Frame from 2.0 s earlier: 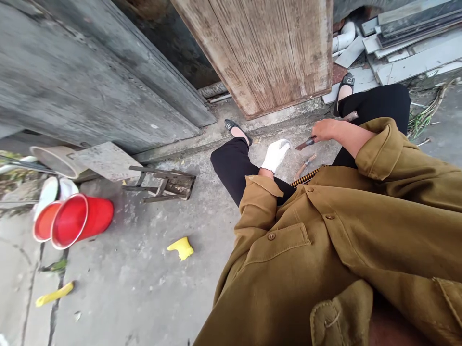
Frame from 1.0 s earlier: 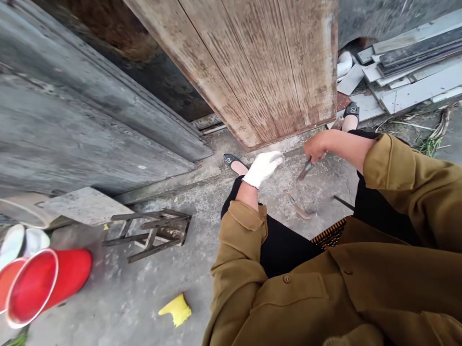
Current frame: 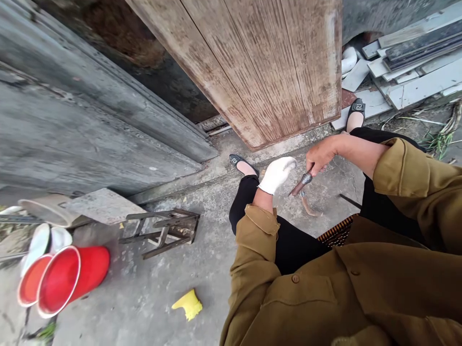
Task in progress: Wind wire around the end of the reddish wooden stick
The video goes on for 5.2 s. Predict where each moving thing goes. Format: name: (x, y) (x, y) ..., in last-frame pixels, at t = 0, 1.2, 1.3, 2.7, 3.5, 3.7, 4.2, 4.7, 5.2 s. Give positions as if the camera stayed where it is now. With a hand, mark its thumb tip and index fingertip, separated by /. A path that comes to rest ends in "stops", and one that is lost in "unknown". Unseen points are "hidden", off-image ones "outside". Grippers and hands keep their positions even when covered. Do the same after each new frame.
reddish wooden stick with wire wrapping: (315, 168) (304, 140) (307, 124) (323, 141) (316, 116) (331, 141) (316, 125) (312, 160) (327, 148)
bent bundle of rusty wire: (302, 194) (298, 188) (299, 188) (300, 193) (305, 182) stops
left hand: (293, 164)/(296, 163) (291, 159)/(294, 163) (296, 163)/(300, 167) (302, 169)/(300, 174) (297, 163)/(299, 171) (293, 160)/(295, 167) (304, 164)/(303, 171) (300, 163)/(300, 169) (306, 171)/(305, 176)
right hand: (314, 175)/(319, 176) (305, 149)/(308, 154) (305, 129)/(306, 136) (313, 149)/(317, 145) (310, 122)/(314, 125) (320, 155)/(323, 153) (311, 132)/(314, 132) (313, 165)/(315, 168) (321, 160)/(324, 157)

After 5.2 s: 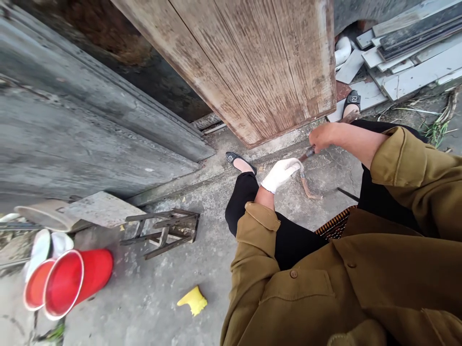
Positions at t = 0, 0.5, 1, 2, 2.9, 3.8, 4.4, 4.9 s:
reddish wooden stick with wire wrapping: (322, 142) (309, 105) (320, 150) (319, 163) (318, 163) (305, 152) (320, 153) (306, 118)
bent bundle of rusty wire: (303, 179) (299, 181) (294, 183) (296, 181) (290, 173) (296, 176) stops
left hand: (301, 166)/(301, 171) (297, 165)/(298, 171) (283, 158)/(285, 165) (298, 167)/(295, 171) (278, 153)/(281, 160) (296, 160)/(295, 164) (293, 161)/(292, 167) (298, 161)/(299, 168)
right hand: (316, 154)/(319, 152) (299, 112)/(304, 118) (315, 160)/(317, 157) (317, 171)/(322, 170) (319, 174)/(322, 172) (304, 161)/(308, 160) (318, 165)/(323, 161) (300, 125)/(304, 128)

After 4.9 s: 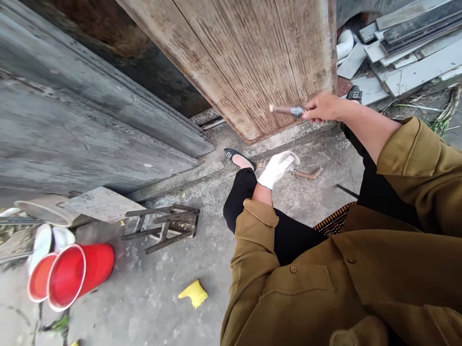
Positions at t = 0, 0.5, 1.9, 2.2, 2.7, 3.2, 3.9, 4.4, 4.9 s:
reddish wooden stick with wire wrapping: (306, 113) (317, 162) (302, 133) (303, 126) (303, 123) (298, 117) (299, 116) (300, 116) (326, 145)
left hand: (297, 156)/(298, 164) (294, 159)/(293, 163) (286, 143)/(293, 154) (279, 143)/(288, 149) (295, 155)/(294, 152) (295, 154)/(295, 151) (296, 153)/(295, 150) (290, 152)/(293, 152) (292, 161)/(296, 160)
right hand: (300, 120)/(305, 124) (317, 173)/(320, 169) (295, 143)/(307, 144) (294, 132)/(306, 135) (294, 127)/(305, 132) (285, 120)/(291, 128) (283, 130)/(293, 123) (286, 115)/(300, 121) (322, 155)/(320, 155)

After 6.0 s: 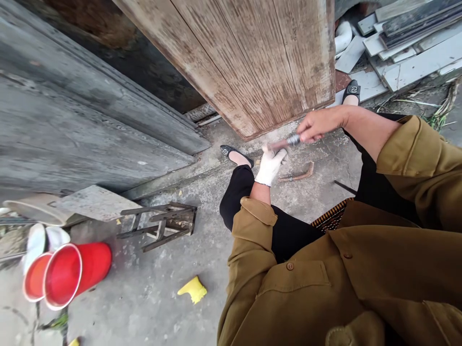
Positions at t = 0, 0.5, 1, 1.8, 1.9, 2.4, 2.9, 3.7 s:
reddish wooden stick with wire wrapping: (302, 136) (317, 129) (302, 131) (317, 161) (303, 142) (317, 146) (303, 139) (314, 140)
bent bundle of rusty wire: (293, 177) (296, 175) (294, 175) (291, 183) (293, 181) (300, 181) (308, 184) (304, 182)
left hand: (288, 152)/(290, 153) (298, 163)/(300, 166) (293, 152)/(293, 155) (288, 152)/(286, 155) (288, 150)/(286, 154) (293, 164)/(293, 166) (304, 176)/(306, 178) (298, 175)/(300, 178)
right hand: (300, 142)/(310, 144) (306, 138)/(310, 137) (301, 139)/(310, 141) (316, 167)/(319, 168) (302, 149)/(308, 152) (311, 160)/(314, 158) (299, 144)/(304, 149) (312, 151)/(316, 153)

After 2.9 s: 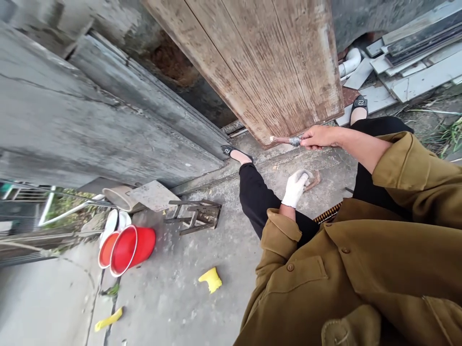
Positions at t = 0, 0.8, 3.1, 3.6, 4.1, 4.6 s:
reddish wooden stick with wire wrapping: (305, 142) (314, 143) (319, 163) (325, 147) (310, 150) (327, 172)
right hand: (300, 146)/(306, 150) (312, 151)/(316, 154) (317, 173)/(322, 172) (316, 154)/(319, 153) (308, 159)/(313, 162) (327, 177)/(329, 175)

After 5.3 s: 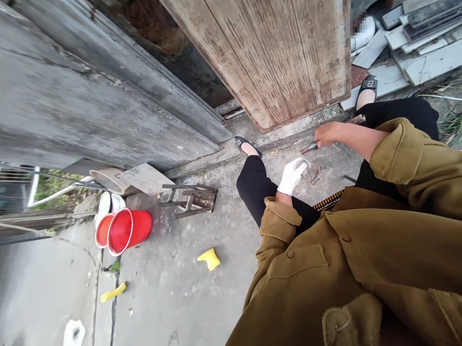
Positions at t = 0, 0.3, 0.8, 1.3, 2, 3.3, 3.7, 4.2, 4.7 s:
reddish wooden stick with wire wrapping: (331, 135) (317, 148) (328, 128) (314, 129) (320, 150) (326, 151) (318, 134) (317, 122) (323, 117)
bent bundle of rusty wire: (314, 171) (307, 170) (304, 178) stops
left hand: (307, 165)/(308, 168) (303, 161)/(305, 164) (312, 167)/(314, 170) (308, 158)/(309, 164) (311, 160)/(311, 163) (306, 152)/(308, 159) (308, 158)/(309, 154) (311, 157)/(315, 161) (308, 158)/(308, 159)
right hand: (321, 151)/(324, 147) (315, 157)/(319, 158) (319, 137)/(322, 136) (310, 137)/(316, 141) (320, 156)/(322, 159) (322, 160)/(328, 155) (310, 139)/(322, 142) (308, 123)/(312, 127) (318, 119)/(322, 121)

